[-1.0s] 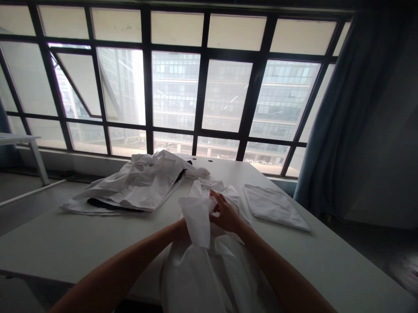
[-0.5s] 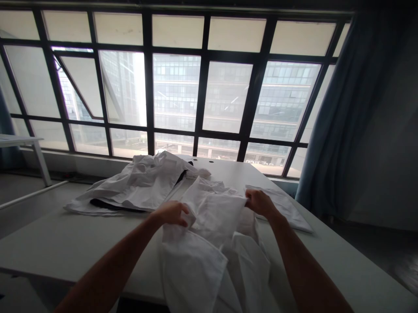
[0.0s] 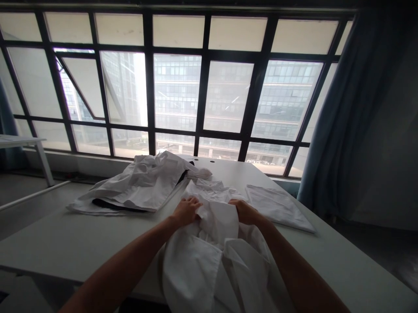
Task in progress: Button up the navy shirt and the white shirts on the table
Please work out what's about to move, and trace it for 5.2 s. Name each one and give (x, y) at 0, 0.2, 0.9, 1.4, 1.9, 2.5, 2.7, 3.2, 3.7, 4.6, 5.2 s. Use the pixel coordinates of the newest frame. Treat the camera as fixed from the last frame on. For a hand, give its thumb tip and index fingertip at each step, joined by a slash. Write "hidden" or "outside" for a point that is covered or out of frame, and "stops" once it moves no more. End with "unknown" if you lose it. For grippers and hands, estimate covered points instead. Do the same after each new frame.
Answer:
left hand: (199, 216)/(201, 208) (186, 197)/(186, 200) (190, 210)/(193, 204) (153, 177)/(151, 168) (201, 234)/(204, 220) (208, 221)/(207, 221) (207, 217)/(207, 219) (206, 212)/(207, 215) (197, 234)/(192, 235) (210, 209)/(209, 218) (207, 212)/(205, 215)
right hand: (234, 213)/(237, 214) (248, 203)/(258, 206) (224, 220)/(224, 215) (260, 194)/(262, 189) (205, 222)/(211, 222) (208, 216)/(211, 220) (208, 213)/(211, 219) (209, 220)/(209, 225) (230, 219)/(232, 220) (209, 209)/(209, 215) (211, 213)/(211, 217)

